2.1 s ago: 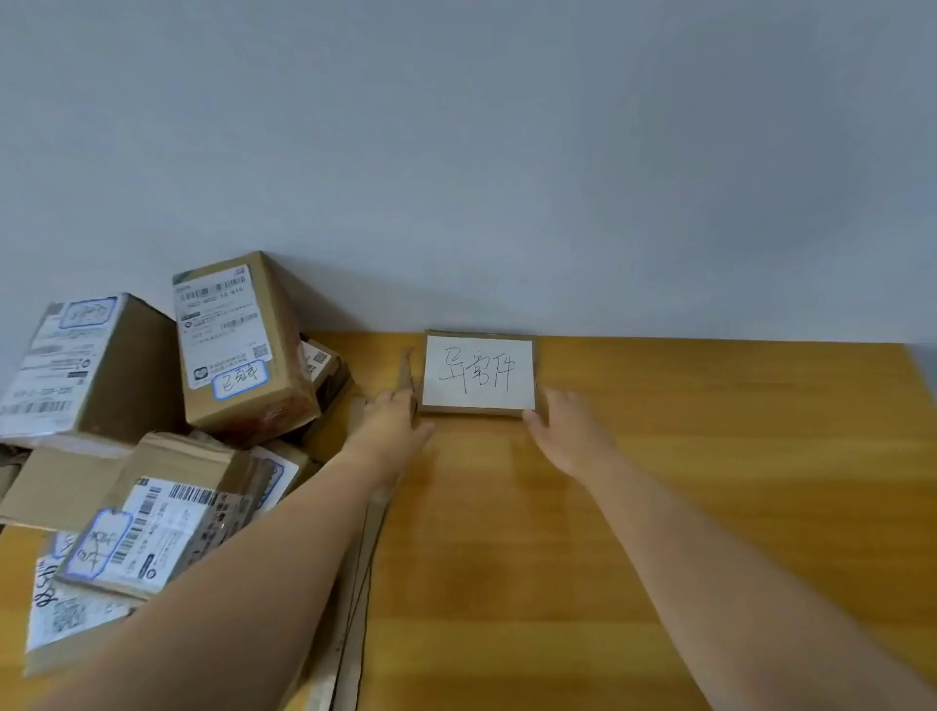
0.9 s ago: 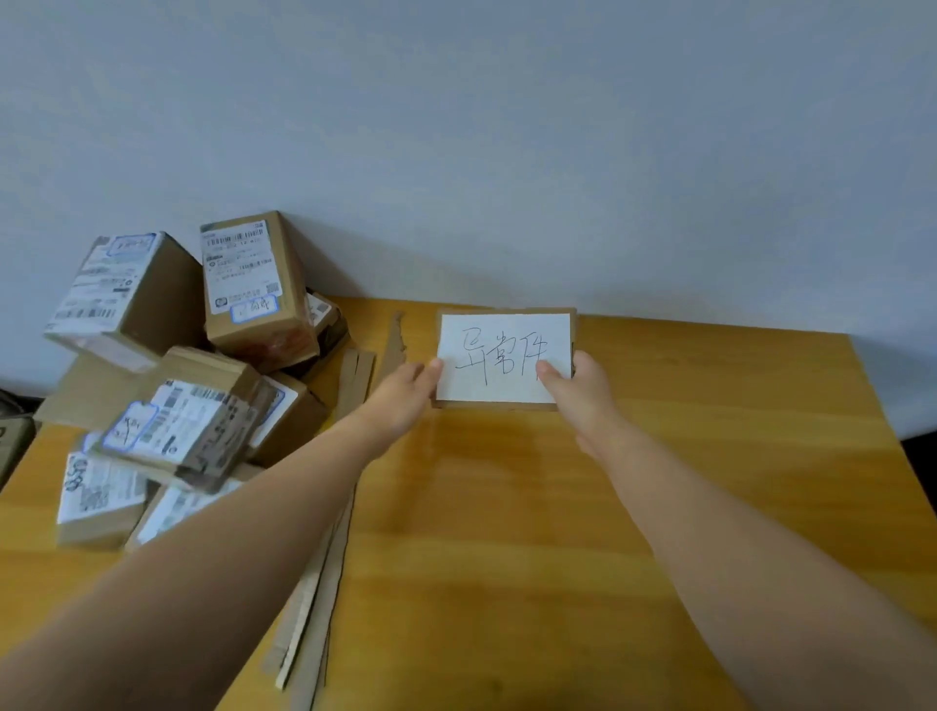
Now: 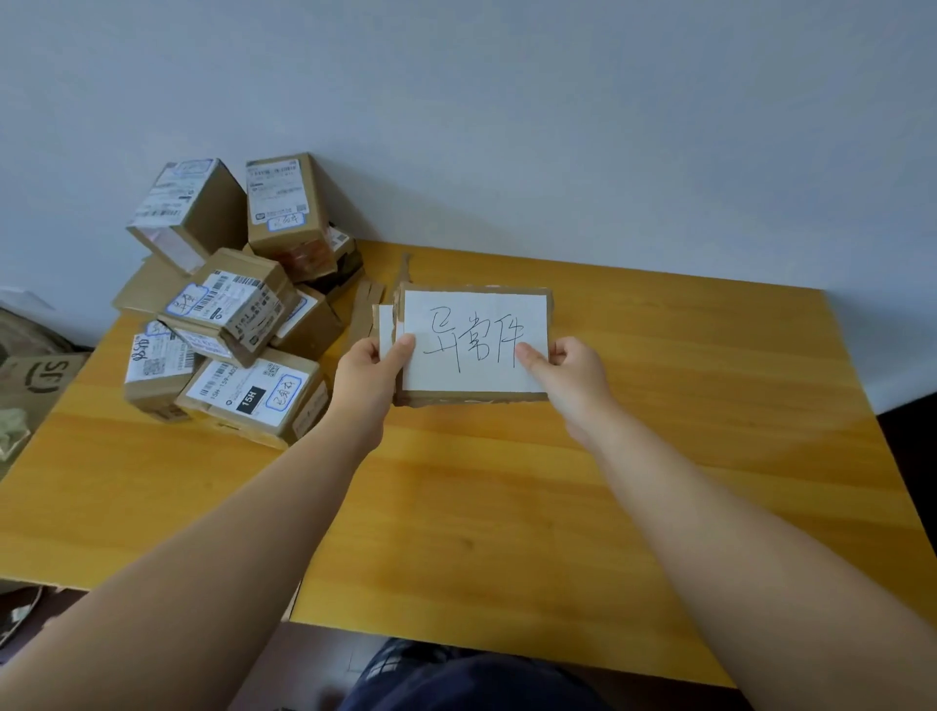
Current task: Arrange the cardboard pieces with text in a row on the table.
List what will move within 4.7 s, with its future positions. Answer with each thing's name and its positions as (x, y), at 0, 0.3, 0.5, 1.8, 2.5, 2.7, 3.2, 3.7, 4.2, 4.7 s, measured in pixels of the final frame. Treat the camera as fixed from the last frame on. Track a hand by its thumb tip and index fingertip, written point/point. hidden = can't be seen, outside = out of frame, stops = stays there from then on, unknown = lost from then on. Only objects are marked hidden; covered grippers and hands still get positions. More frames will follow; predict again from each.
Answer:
cardboard sign reading 异常件: (474, 344) (466, 334) (464, 330) (462, 275) stops
cardboard sign reading 待处理: hidden hidden hidden (431, 333) (431, 325) (441, 318) (525, 312) (575, 316) (560, 297) (581, 287)
left hand: (404, 333)/(402, 341) (392, 328)/(393, 330) (389, 324)/(389, 324) (394, 309)/(388, 305) (392, 306)/(382, 302) (400, 301)/(388, 300) (485, 310)/(469, 314) (517, 322)/(511, 328) (513, 304)/(498, 305) (475, 333)/(465, 326)
right hand: (519, 343)/(533, 347) (509, 334)/(517, 347) (505, 333)/(510, 360) (484, 282)/(497, 291) (492, 278)/(510, 280) (494, 290)/(504, 298) (565, 320)/(586, 316) (617, 322)/(633, 335) (595, 304)/(594, 316) (607, 286)/(616, 294)

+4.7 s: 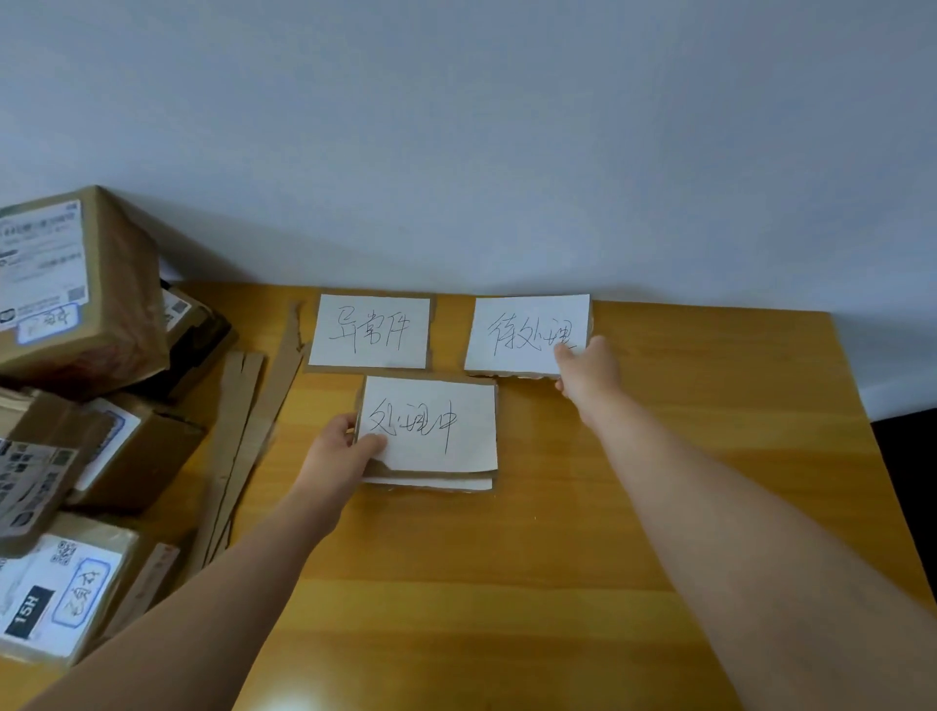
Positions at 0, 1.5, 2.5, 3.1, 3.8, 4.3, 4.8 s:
cardboard sign reading 处理中: (429, 425) (514, 393) (738, 381) (671, 346) (665, 341) stops
cardboard sign reading 已完成: hidden hidden (593, 468) (616, 426) (616, 411) (605, 393) (751, 393)
left hand: (381, 433)/(371, 416) (471, 420)/(452, 396) (554, 451)/(548, 466) (574, 390)/(564, 410) (572, 373)/(570, 390) (563, 376)/(570, 378) (717, 387)/(708, 404)
right hand: (560, 342)/(572, 349) (576, 400)/(591, 398) (797, 415)/(794, 399) (718, 369)/(714, 369) (686, 359)/(728, 366) (709, 356)/(730, 354) (819, 416)/(861, 368)

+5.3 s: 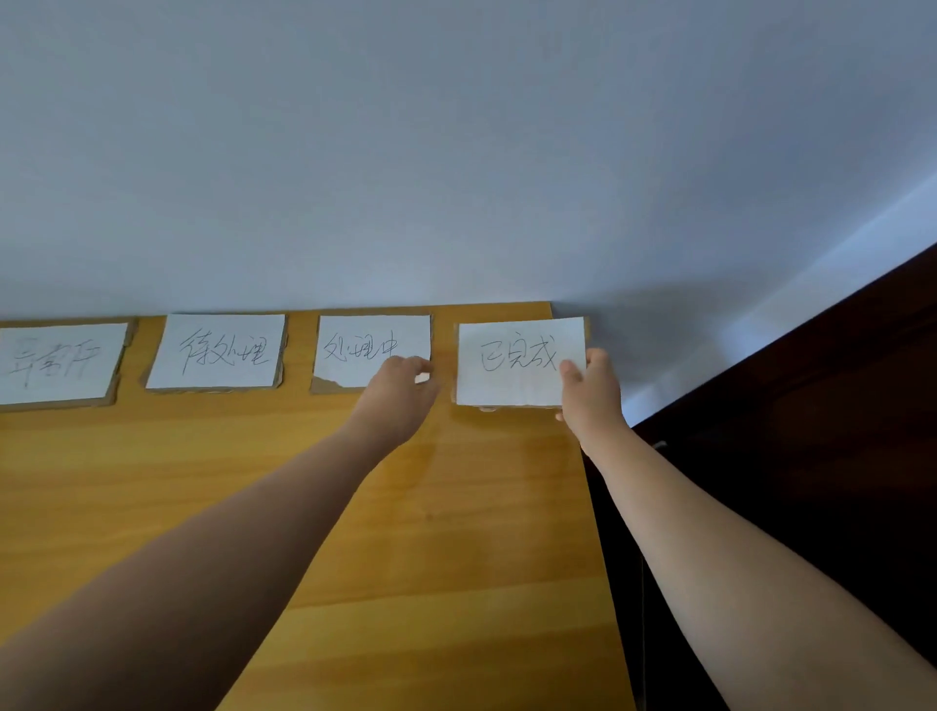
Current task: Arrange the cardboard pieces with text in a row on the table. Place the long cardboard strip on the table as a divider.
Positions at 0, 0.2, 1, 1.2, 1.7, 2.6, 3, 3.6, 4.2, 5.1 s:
cardboard sign reading 已完成: (521, 362) (518, 352) (513, 333) stops
left hand: (438, 376)/(431, 364) (430, 415)/(418, 375) (418, 403)/(400, 361) (400, 404)/(382, 360) (195, 500)/(190, 442) outside outside outside outside outside
right hand: (570, 359)/(574, 355) (552, 352)/(578, 332) (480, 390)/(490, 356) (481, 388)/(488, 351) (374, 460)/(383, 446) outside outside outside outside outside

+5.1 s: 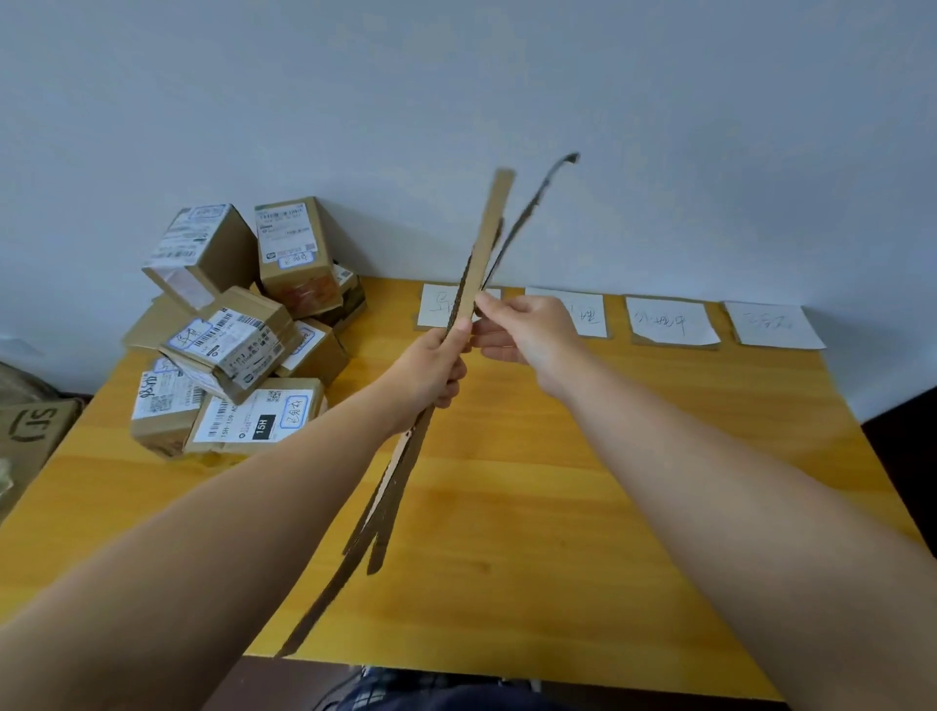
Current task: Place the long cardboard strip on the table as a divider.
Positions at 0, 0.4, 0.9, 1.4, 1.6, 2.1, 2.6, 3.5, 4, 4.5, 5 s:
thin cardboard strip with pale end: (458, 334) (361, 314) (395, 366) (385, 420) (372, 423) (384, 449) (371, 447) (369, 473) stops
cardboard strip with pointed torn tip: (447, 374) (358, 347) (288, 340) (297, 352) (311, 344) (326, 351) (317, 344) (427, 346) (526, 405) (520, 472) (515, 466)
long cardboard strip: hidden hidden hidden hidden hidden hidden hidden (339, 394) (428, 431) (411, 463) (421, 460)
straight cardboard strip: hidden hidden hidden hidden hidden hidden hidden (301, 488) (408, 529) (402, 543) (419, 538)
left hand: (470, 315)/(472, 351) (385, 302)/(384, 330) (299, 301)/(310, 331) (302, 313)/(313, 325) (316, 315)/(319, 324) (328, 326)/(328, 330) (324, 323)/(325, 327) (378, 308)/(398, 320) (450, 353)/(460, 357) (437, 381)/(439, 388) (438, 370)/(440, 379)
right hand: (476, 295)/(475, 314) (378, 288)/(373, 304) (425, 315)/(411, 327) (401, 376)/(399, 388) (391, 371)/(394, 386) (392, 394)/(391, 393) (392, 383)/(398, 385) (426, 316)/(428, 325) (531, 384)/(523, 389) (522, 433)/(521, 432) (516, 427)/(516, 427)

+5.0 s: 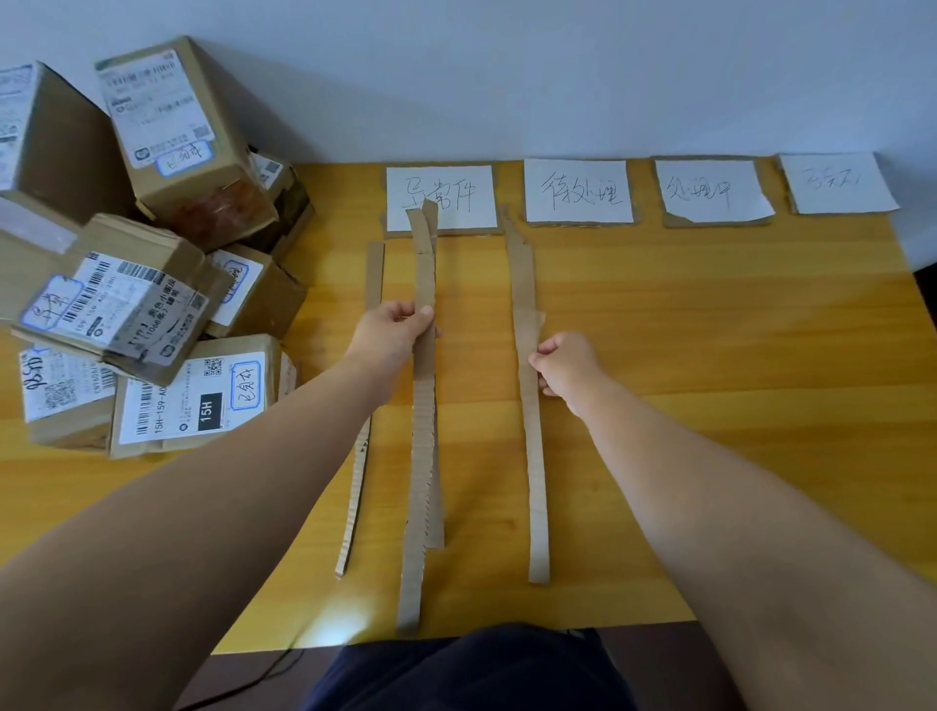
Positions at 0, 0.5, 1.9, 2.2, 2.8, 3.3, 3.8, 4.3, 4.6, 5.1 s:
cardboard strip with pointed torn tip: (530, 396) (536, 397) (549, 400) stops
long cardboard strip: (423, 418) (426, 417) (762, 398) (729, 410) (687, 382) (691, 381) (689, 370) stops
straight cardboard strip: (436, 513) (435, 511) (695, 323) (633, 319) (602, 317) (621, 313) (633, 321) (722, 318) (790, 324) (905, 373)
left hand: (428, 302)/(431, 311) (436, 300)/(438, 310) (700, 276)/(699, 286) (633, 283)/(634, 291) (598, 286)/(602, 292) (617, 277)/(617, 285) (633, 282)/(634, 293) (724, 277)/(719, 287) (785, 285)/(779, 299) (797, 320)/(784, 323)
right hand: (531, 356)/(531, 356) (545, 343)/(554, 353) (748, 299)/(737, 301) (722, 316)/(727, 326) (686, 293)/(679, 304) (680, 304)/(683, 326) (714, 299)/(724, 318) (763, 296)/(738, 320) (800, 313)/(798, 315) (905, 331)/(900, 335)

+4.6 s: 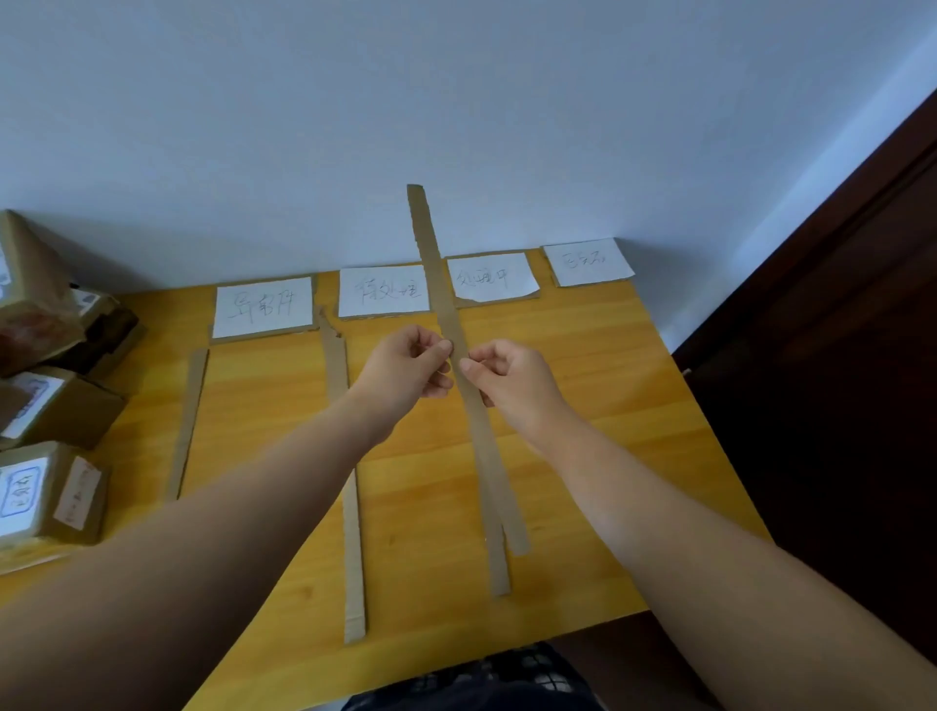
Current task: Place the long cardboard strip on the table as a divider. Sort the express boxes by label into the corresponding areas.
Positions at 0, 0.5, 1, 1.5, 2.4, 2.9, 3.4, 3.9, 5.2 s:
straight cardboard strip: (463, 369) (622, 397) (608, 399) (596, 402) (569, 379) stops
small express box labeled 异常: outside outside outside outside outside outside outside outside (126, 409)
left hand: (444, 341)/(443, 352) (505, 366)/(502, 371) (533, 434)/(520, 407) (542, 444)/(528, 415) (466, 449)/(460, 419) (199, 466)/(199, 434) outside outside (1, 485)/outside
right hand: (461, 360)/(462, 361) (609, 365)/(609, 368) (596, 372)/(597, 378) (584, 380)/(596, 383) (550, 391)/(557, 396) (314, 401)/(328, 424) (153, 409)/(174, 432) (51, 427)/(75, 443) (83, 404)/(127, 403)

